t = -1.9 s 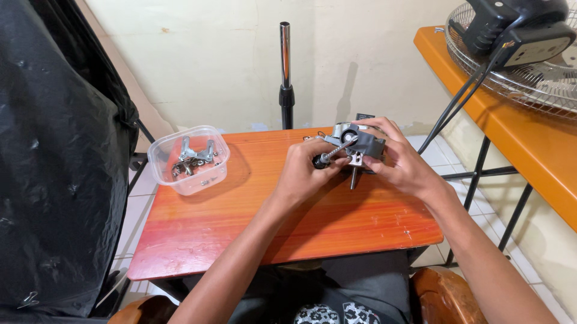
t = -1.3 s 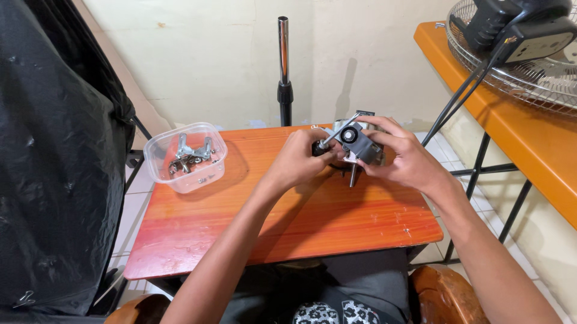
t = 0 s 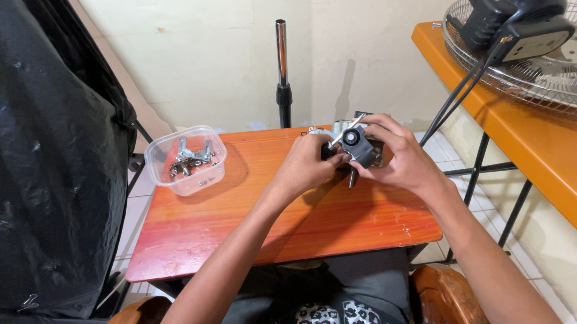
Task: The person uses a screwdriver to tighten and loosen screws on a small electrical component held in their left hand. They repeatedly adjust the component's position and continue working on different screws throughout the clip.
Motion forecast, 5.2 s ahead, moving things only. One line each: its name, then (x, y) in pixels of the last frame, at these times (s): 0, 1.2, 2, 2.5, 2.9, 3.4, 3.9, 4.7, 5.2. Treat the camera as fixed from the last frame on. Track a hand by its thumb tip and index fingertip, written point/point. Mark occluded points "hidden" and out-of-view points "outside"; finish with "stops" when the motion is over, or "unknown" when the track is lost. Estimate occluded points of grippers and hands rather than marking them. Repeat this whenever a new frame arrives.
red and black screwdriver: (329, 147) (323, 152) (300, 168) (306, 173) (309, 172) (320, 168) (322, 150) (325, 160) (316, 170)
left hand: (345, 157)/(335, 157) (338, 161)/(336, 156) (295, 181)/(299, 164) (301, 186)/(305, 172) (304, 183)/(308, 167) (308, 179)/(314, 168) (318, 159)/(317, 139) (321, 172)/(324, 157) (311, 180)/(335, 161)

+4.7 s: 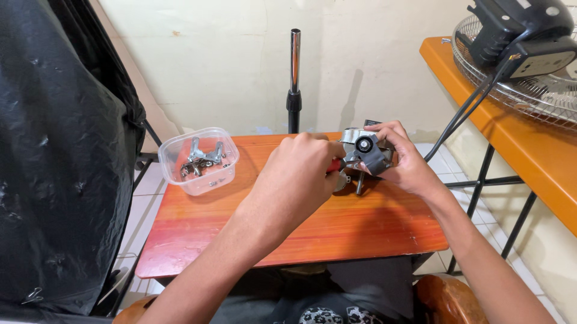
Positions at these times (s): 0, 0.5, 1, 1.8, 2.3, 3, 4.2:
red and black screwdriver: (336, 165) (327, 175) (323, 179) (328, 181) (332, 182) hidden (336, 184)
left hand: (333, 177)/(336, 162) (321, 184)/(345, 166) (312, 189)/(340, 170) (313, 194)/(341, 178) (316, 195)/(341, 182) (319, 195)/(337, 184) (321, 194)/(339, 181)

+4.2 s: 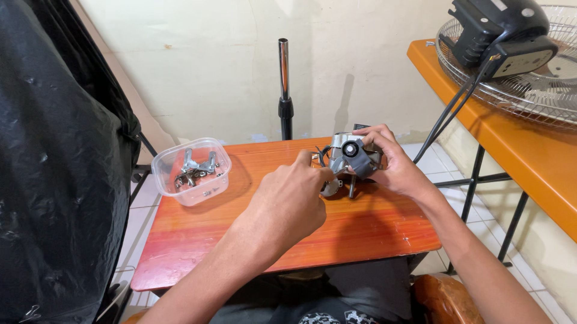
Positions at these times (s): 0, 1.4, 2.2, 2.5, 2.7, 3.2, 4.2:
red and black screwdriver: (324, 186) (315, 159) (316, 164) (316, 165) (326, 173) (326, 169) (325, 164)
left hand: (309, 197)/(327, 184) (310, 167)/(309, 147) (307, 162)/(298, 157) (299, 171)/(298, 148) (326, 187)/(312, 164) (322, 181)/(321, 140) (315, 172)/(326, 152)
right hand: (350, 172)/(359, 153) (341, 171)/(360, 147) (348, 168)/(364, 144) (352, 168)/(366, 146) (352, 171)/(366, 147) (353, 171)/(367, 143) (352, 171)/(366, 148)

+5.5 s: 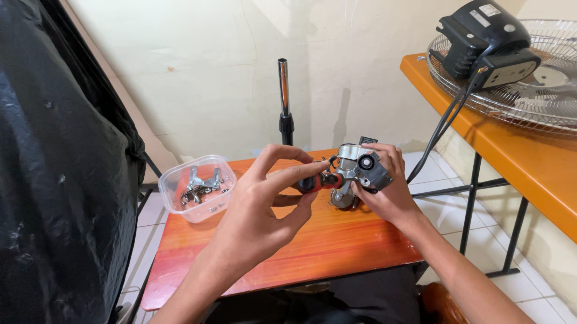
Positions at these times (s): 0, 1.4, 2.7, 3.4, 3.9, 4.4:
red and black screwdriver: (325, 181) (326, 173) (320, 165) (324, 169) (310, 168) (315, 174)
left hand: (309, 198)/(326, 165) (317, 195)/(340, 179) (327, 168)/(309, 151) (331, 180)/(325, 157) (312, 166)/(301, 160) (316, 180)/(309, 169)
right hand: (354, 180)/(365, 155) (358, 180)/(363, 157) (355, 178)/(361, 157) (348, 185)/(363, 155) (347, 188)/(350, 176) (355, 181)/(351, 176)

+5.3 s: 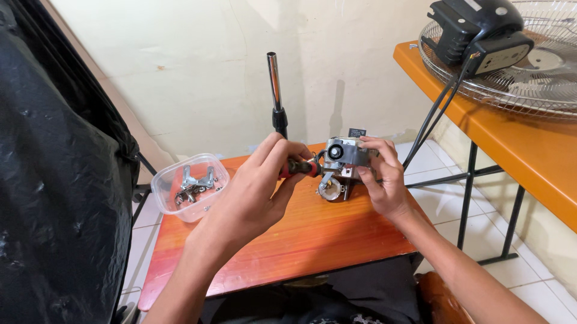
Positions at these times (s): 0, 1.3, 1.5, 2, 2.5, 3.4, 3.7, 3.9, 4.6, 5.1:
red and black screwdriver: (303, 167) (309, 164) (305, 164) (309, 160) (316, 167) (314, 155) (313, 150) (312, 155) (308, 151) (307, 158)
left hand: (298, 177)/(305, 154) (298, 180)/(321, 150) (310, 160)/(292, 130) (315, 160)/(303, 143) (312, 180)/(328, 157) (321, 162)/(318, 128) (319, 158)/(320, 135) (317, 157)/(316, 130) (305, 156)/(310, 124) (318, 150)/(309, 136)
right hand: (358, 166)/(350, 161) (353, 170)/(359, 151) stops

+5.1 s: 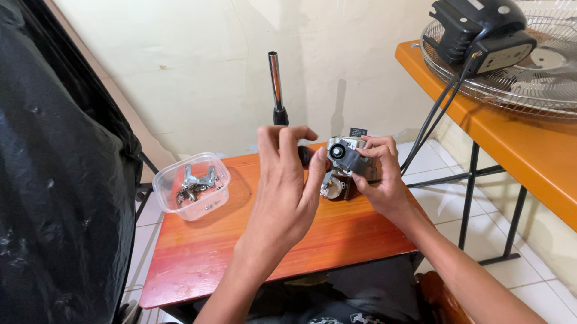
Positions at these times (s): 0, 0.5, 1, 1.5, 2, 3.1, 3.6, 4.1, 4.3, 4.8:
red and black screwdriver: (308, 157) (304, 163) (306, 162) (300, 167) (304, 166) (322, 165) (322, 168) (321, 171) (321, 173) (313, 164)
left hand: (319, 150)/(310, 135) (297, 177)/(311, 127) (314, 151)/(309, 149) (325, 177)/(342, 148) (323, 157)/(302, 160) (309, 165)/(300, 166) (320, 168)/(301, 167) (310, 175)/(309, 179) (311, 180)/(305, 187) (308, 172)/(308, 167)
right hand: (353, 173)/(361, 154) (357, 167)/(361, 147) (355, 162)/(357, 142) (367, 154)/(357, 137) (363, 155)/(354, 160) (355, 164)/(345, 147) (353, 164)/(349, 156) stops

